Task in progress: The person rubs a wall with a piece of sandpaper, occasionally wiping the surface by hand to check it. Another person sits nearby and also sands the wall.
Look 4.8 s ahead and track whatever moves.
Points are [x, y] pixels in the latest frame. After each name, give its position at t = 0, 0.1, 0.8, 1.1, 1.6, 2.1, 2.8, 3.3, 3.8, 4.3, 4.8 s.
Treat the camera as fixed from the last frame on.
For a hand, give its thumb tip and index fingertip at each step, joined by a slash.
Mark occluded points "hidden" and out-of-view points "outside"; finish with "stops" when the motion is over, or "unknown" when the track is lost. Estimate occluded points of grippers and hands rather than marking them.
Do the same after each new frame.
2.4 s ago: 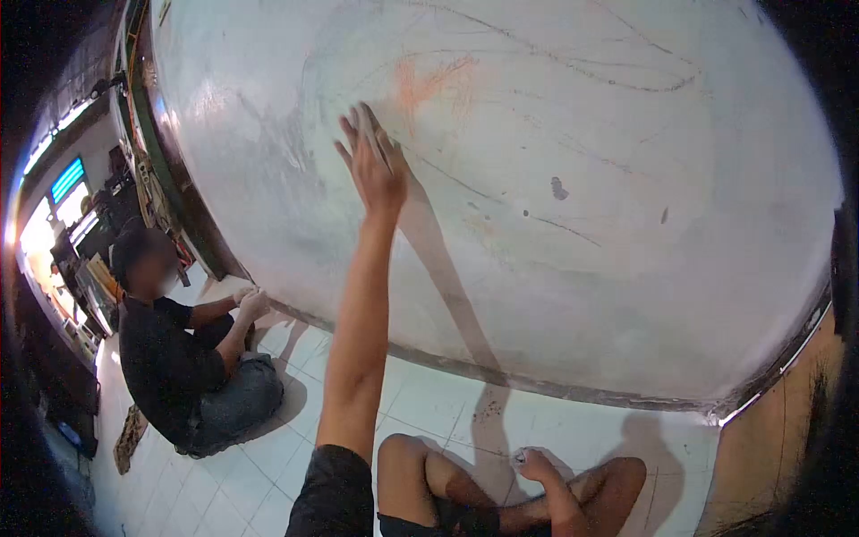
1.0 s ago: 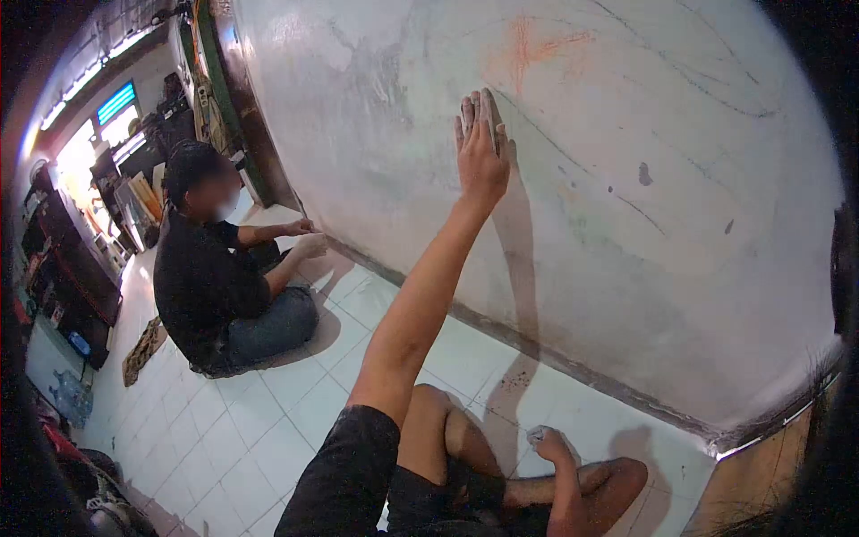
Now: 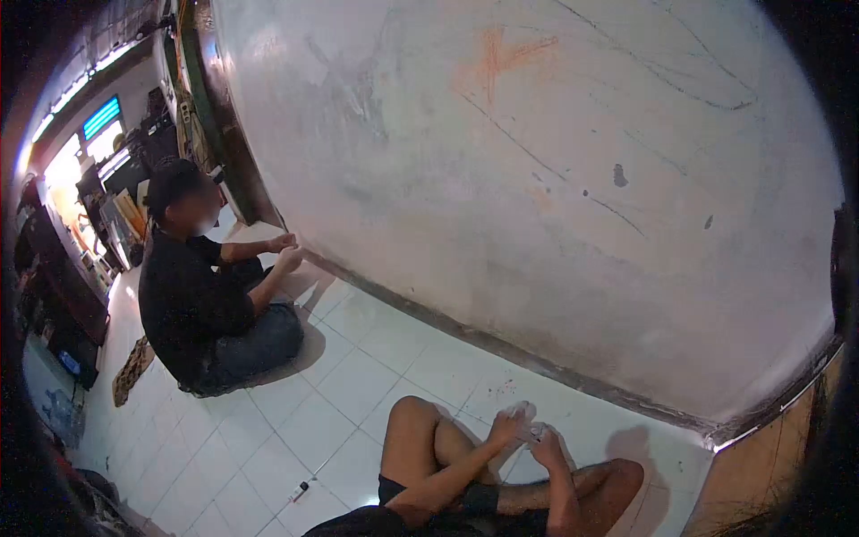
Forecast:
dusty piece of sandpaper: [523, 412] [526, 421] [538, 422] [520, 394] [457, 88] [447, 52] [453, 47] [483, 155] [482, 119] [478, 68] [490, 92]
left hand: [524, 416]/[525, 411] [526, 420]/[529, 419] [534, 418]/[538, 414] [521, 392]/[519, 393] [478, 103]/[454, 78] [464, 60]/[445, 36] [471, 54]/[454, 32] [504, 168]/[487, 140] [492, 132]/[479, 105] [496, 76]/[477, 52] [513, 109]/[496, 76]
right hand: [528, 435]/[533, 429] [528, 435]/[533, 428] [535, 433]/[549, 421] [534, 425]/[548, 415] [537, 424]/[548, 416] [536, 424]/[544, 419] [534, 423]/[538, 417] [536, 430]/[537, 424] [532, 429]/[533, 424] [525, 424]/[532, 421] [519, 431]/[527, 429]

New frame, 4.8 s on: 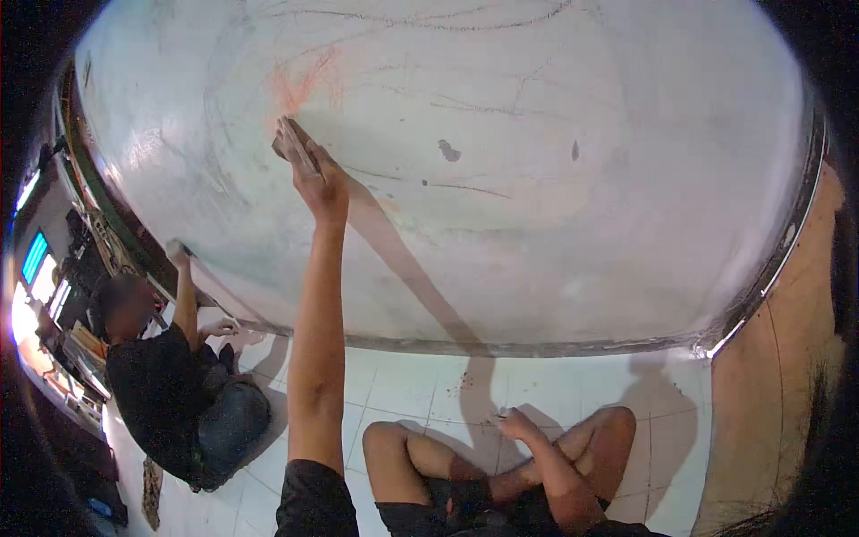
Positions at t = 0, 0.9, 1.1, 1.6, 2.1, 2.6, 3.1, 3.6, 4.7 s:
dusty piece of sandpaper: [286, 138] [344, 204] [267, 136] [312, 210] [311, 207] [309, 209] [311, 211] [316, 219] hidden
left hand: [313, 143]/[287, 120] [375, 210]/[348, 188] [293, 138]/[268, 122] [341, 211]/[315, 191] [340, 213]/[314, 193] [339, 215]/[314, 193] [340, 219]/[316, 197] [344, 225]/[320, 204] unknown

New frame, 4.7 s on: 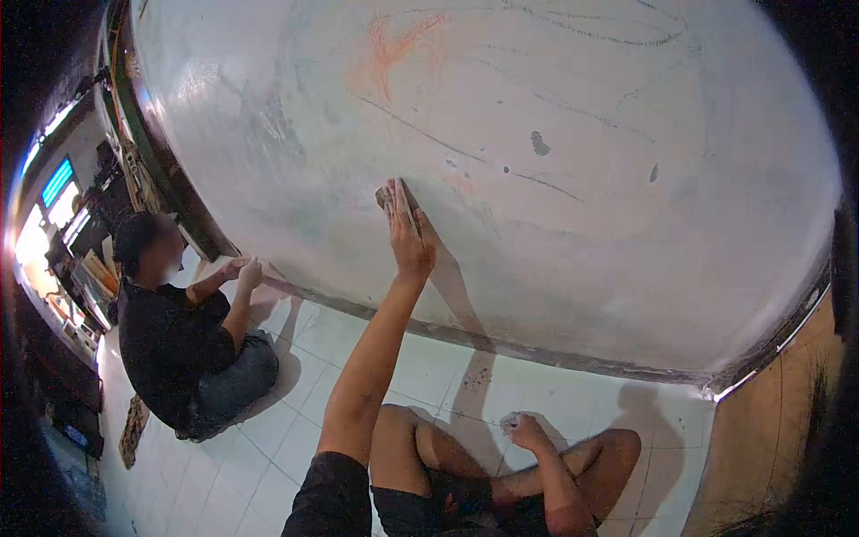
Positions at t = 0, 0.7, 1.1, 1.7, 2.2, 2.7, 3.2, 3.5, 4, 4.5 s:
dusty piece of sandpaper: hidden hidden [395, 210] [422, 272] [499, 413] [502, 411] [513, 406] [510, 409] [512, 345] [477, 210]
right hand: [503, 424]/[506, 423] [505, 427]/[505, 423] [504, 426]/[506, 423] [505, 425]/[508, 423] [509, 412]/[515, 407] [506, 413]/[514, 406] [524, 409]/[526, 398] [522, 405]/[522, 395] [507, 348]/[509, 332] [473, 219]/[468, 210]

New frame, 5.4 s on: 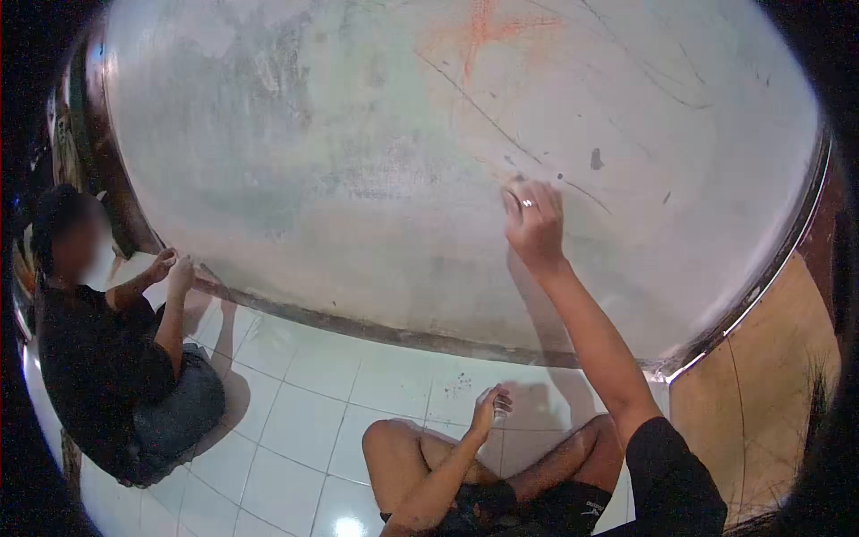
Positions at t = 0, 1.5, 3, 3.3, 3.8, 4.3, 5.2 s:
dusty piece of sandpaper: [517, 189] [530, 190] [485, 148] [540, 199] [501, 168] [554, 209] [511, 178]
left hand: [496, 385]/[507, 392] [510, 399]/[510, 402] [507, 402]/[507, 405] [511, 403]/[509, 405] stops
right hand: [511, 194]/[515, 191] [520, 202]/[526, 197] [475, 157]/[484, 151] [531, 207]/[539, 204] [494, 175]/[504, 177] [548, 218]/[553, 214] [505, 187]/[512, 185]

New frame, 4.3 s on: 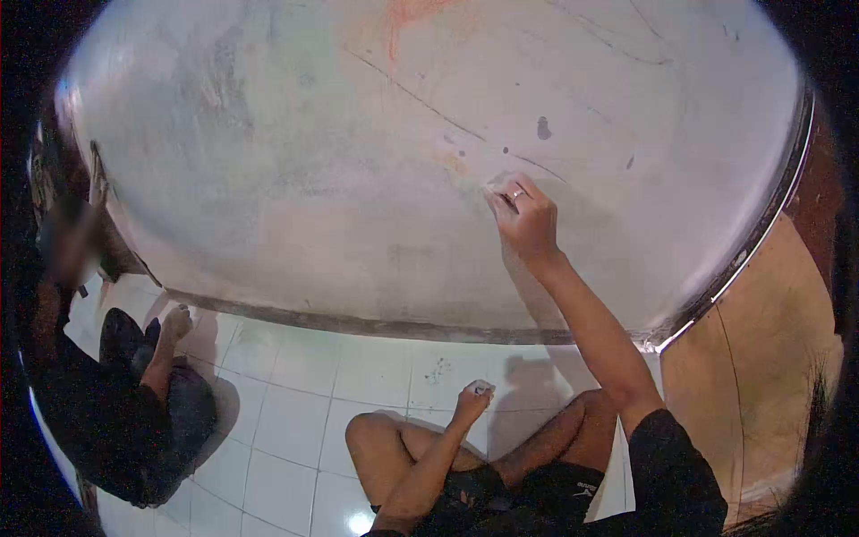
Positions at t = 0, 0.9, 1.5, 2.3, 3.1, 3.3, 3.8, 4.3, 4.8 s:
dusty piece of sandpaper: [499, 185] [449, 159] [486, 195] [458, 167] [461, 171] [428, 148] [440, 150] [425, 138] [468, 170]
right hand: [494, 196]/[498, 191] [443, 169]/[449, 166] [479, 198]/[485, 197] [455, 175]/[458, 169] [455, 181]/[458, 173] [426, 159]/[428, 151] [435, 162]/[438, 151] [428, 152]/[432, 152] [460, 182]/[467, 176]

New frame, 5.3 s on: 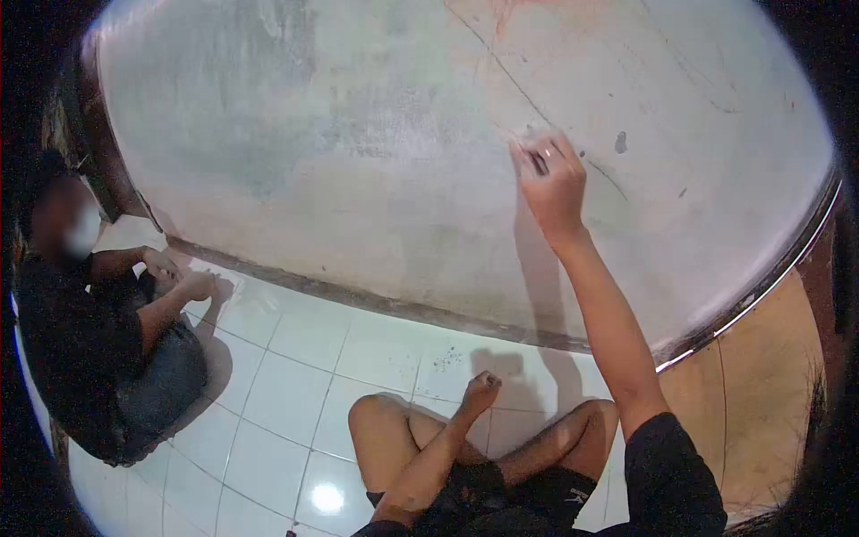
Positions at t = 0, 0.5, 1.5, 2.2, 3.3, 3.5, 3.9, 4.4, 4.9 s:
dusty piece of sandpaper: [529, 142] [532, 159] [518, 134] [540, 166] [529, 169] [536, 182] [521, 154] [525, 155] [537, 181]
left hand: [502, 384]/[497, 382] [499, 382]/[494, 382] [501, 381]/[497, 380] [497, 384]/[493, 383] [501, 377]/[496, 378] [503, 380]/[496, 379] [501, 373]/[500, 374] [492, 364]/[492, 369] [487, 368]/[489, 366]
right hand: [520, 152]/[529, 149] [526, 170]/[532, 167] [519, 150]/[525, 144] [531, 172]/[535, 170] [523, 177]/[528, 178] [527, 184]/[535, 183] [513, 166]/[519, 159] [518, 159]/[524, 157] [525, 182]/[532, 181]

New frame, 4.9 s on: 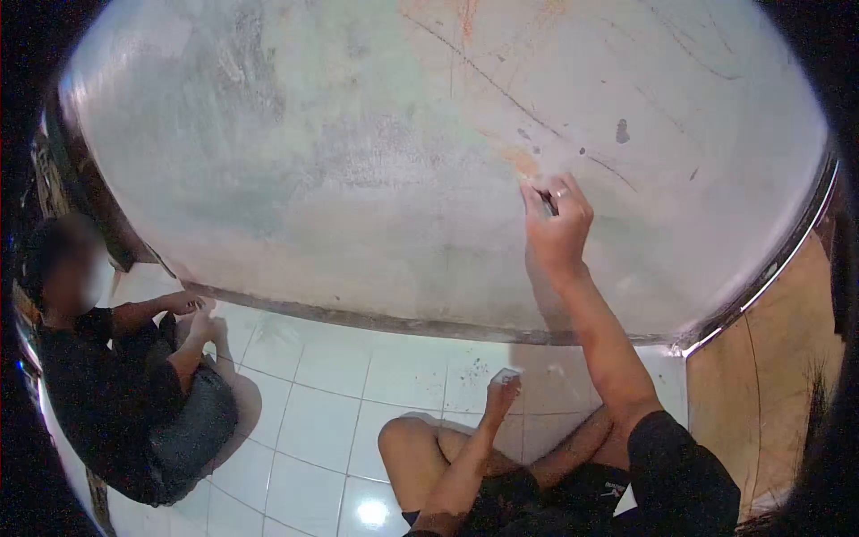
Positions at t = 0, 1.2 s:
dusty piece of sandpaper: [540, 185] [524, 164]

